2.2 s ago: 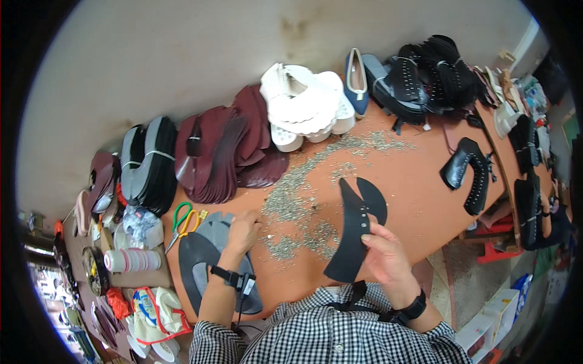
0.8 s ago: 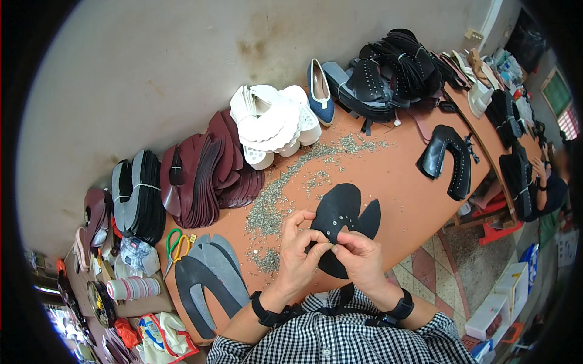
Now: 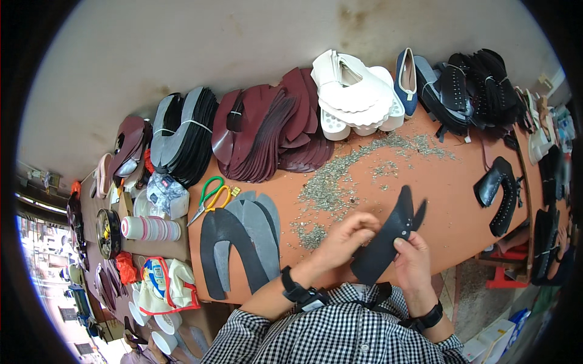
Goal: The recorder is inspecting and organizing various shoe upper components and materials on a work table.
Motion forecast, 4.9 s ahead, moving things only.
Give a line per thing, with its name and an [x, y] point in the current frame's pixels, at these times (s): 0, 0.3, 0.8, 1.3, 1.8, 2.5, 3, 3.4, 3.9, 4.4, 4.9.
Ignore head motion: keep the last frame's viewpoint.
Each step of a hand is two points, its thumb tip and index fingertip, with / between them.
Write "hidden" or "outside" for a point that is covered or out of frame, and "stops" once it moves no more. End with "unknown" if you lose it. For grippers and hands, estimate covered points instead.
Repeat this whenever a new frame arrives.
black leather shoe upper with eyelets: [394, 230] [397, 236] [389, 235] [404, 217] [415, 214] [403, 221] [392, 230] [423, 240] [430, 229] [433, 230] [424, 234]
left hand: [372, 233]/[372, 223] [304, 217]/[303, 215] [299, 217]/[299, 211] [381, 243]/[378, 242] [388, 239]/[383, 238] [391, 237]/[384, 210] [377, 234]/[379, 210] [287, 224]/[286, 220] [303, 232]/[301, 225] [332, 257]/[338, 251] [311, 229]/[310, 227]
right hand: [397, 241]/[399, 234] [416, 230]/[411, 224] [406, 238]/[407, 228] [393, 242]/[395, 231] [394, 244]/[396, 233] [397, 242]/[397, 234] [400, 241]/[402, 235] [437, 233]/[431, 221] [456, 228]/[453, 208] [455, 229]/[454, 209] [445, 231]/[443, 212]

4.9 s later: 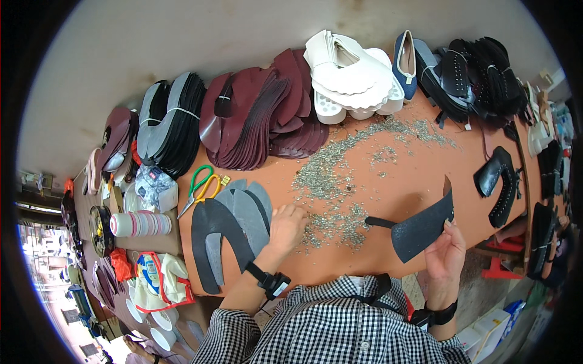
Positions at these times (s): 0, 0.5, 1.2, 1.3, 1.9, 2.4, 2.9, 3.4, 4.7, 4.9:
black leather shoe upper with eyelets: [425, 226] [417, 228] [415, 232] [414, 232] [409, 233] [399, 225] [408, 211] [413, 208] [399, 212] [407, 222]
left hand: [306, 219]/[304, 216] [310, 210]/[310, 205] [303, 209]/[304, 206] [302, 207]/[303, 205] [312, 217]/[311, 211] [319, 214]/[317, 212] [385, 235]/[383, 231] [387, 233]/[384, 231] [393, 228]/[388, 209] [322, 209]/[323, 208]
right hand: [448, 224]/[446, 204] [441, 223]/[439, 207] [440, 225]/[436, 212] [439, 225]/[436, 212] [434, 226]/[430, 212] [412, 229]/[412, 217] [401, 234]/[398, 221] [395, 237]/[392, 227] [398, 234]/[398, 225] [419, 224]/[420, 217]

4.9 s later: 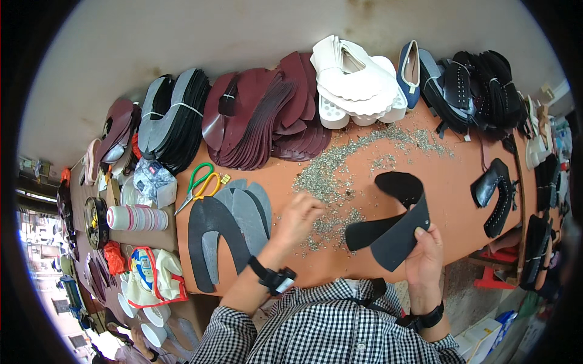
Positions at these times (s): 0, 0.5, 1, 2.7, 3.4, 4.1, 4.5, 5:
black leather shoe upper with eyelets: [405, 227] [401, 233] [395, 219] [401, 216] [393, 216] [405, 220] [398, 218] [391, 216]
left hand: [321, 212]/[323, 210] [307, 218]/[309, 213] [365, 233]/[362, 232] [381, 235]/[374, 215] [369, 222]/[364, 203] [376, 244]/[376, 235] [370, 236]/[369, 231] [370, 234]/[365, 231]
right hand: [417, 229]/[418, 223] [421, 230]/[417, 218] [398, 234]/[396, 224] [389, 240]/[389, 231] [388, 231]/[385, 226] [384, 238]/[386, 228] [384, 237]/[384, 229] [382, 236]/[382, 225]

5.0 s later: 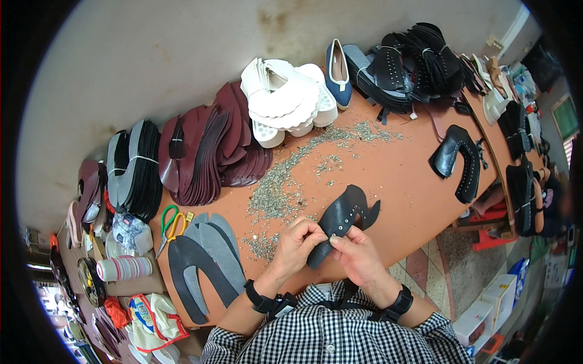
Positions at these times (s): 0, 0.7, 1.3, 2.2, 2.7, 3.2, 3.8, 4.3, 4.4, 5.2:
black leather shoe upper with eyelets: [340, 216] [337, 215] [339, 212] [320, 217] [319, 218] [320, 218] [324, 218] [328, 212] [324, 211] [381, 214]
left hand: [324, 237]/[319, 235] [331, 247]/[322, 242] [330, 238]/[316, 225] [319, 250]/[312, 229] [317, 252]/[303, 230] [311, 247]/[310, 221] [307, 241]/[312, 221] [316, 238]/[304, 223] [316, 239]/[304, 226] [257, 227]/[253, 217]
right hand: [336, 236]/[333, 226] [338, 235]/[335, 231] [339, 235]/[335, 231] [329, 239]/[325, 239] [326, 247]/[322, 241] [329, 238]/[326, 240] [328, 236]/[325, 239] [327, 239]/[323, 236] [328, 238]/[324, 236] [400, 215]/[399, 205]

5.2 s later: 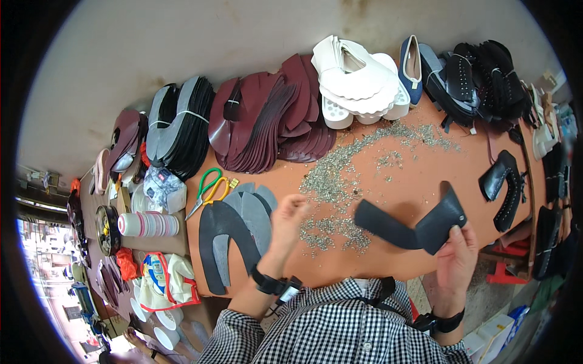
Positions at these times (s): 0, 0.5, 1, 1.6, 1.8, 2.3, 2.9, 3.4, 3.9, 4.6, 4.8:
black leather shoe upper with eyelets: [438, 223] [410, 208] [399, 207] [405, 204] [404, 204] [404, 203] [401, 211] [396, 209] [401, 207] [388, 207] [389, 203]
left hand: [308, 207]/[306, 197] [290, 231]/[290, 228] [298, 226]/[297, 224] [383, 234]/[382, 230] [385, 233]/[381, 231] [383, 229]/[379, 227] [394, 228]/[391, 207] [390, 228]/[384, 214] [304, 208]/[303, 204] [320, 218]/[316, 217] [367, 240]/[366, 237]
right hand: [456, 228]/[457, 218] [414, 223]/[411, 218] [399, 231]/[398, 223] [399, 230]/[395, 226] [398, 229]/[395, 225] [394, 228]/[391, 222] [404, 230]/[402, 224] [399, 229]/[399, 222] [400, 223]/[401, 216] [390, 228]/[387, 225] [386, 225]/[381, 224]

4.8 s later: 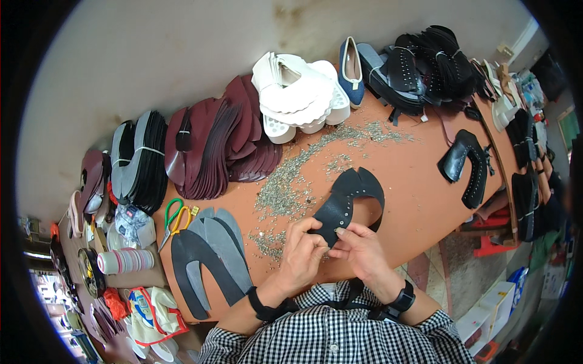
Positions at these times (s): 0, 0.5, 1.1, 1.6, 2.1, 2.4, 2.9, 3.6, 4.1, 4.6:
black leather shoe upper with eyelets: [339, 207] [342, 204] [346, 205] [347, 207] [344, 208] [335, 208] [336, 205] [341, 196] [363, 199] [379, 212]
left hand: [323, 246]/[321, 243] [326, 239]/[321, 237] [338, 225]/[325, 209] [244, 248]/[244, 244] [260, 259]/[261, 257] [258, 257]/[258, 255] [299, 227]/[301, 229] [272, 231]/[273, 235] [322, 224]/[324, 228] [350, 231]/[348, 236]
right hand: [340, 228]/[335, 227] [339, 230]/[332, 229] [346, 227]/[344, 222] [352, 226]/[350, 218] [348, 233]/[346, 231] [344, 233]/[338, 232] [336, 240]/[331, 240] [367, 198]/[367, 193] [362, 213]/[349, 203] [378, 237]/[363, 223]

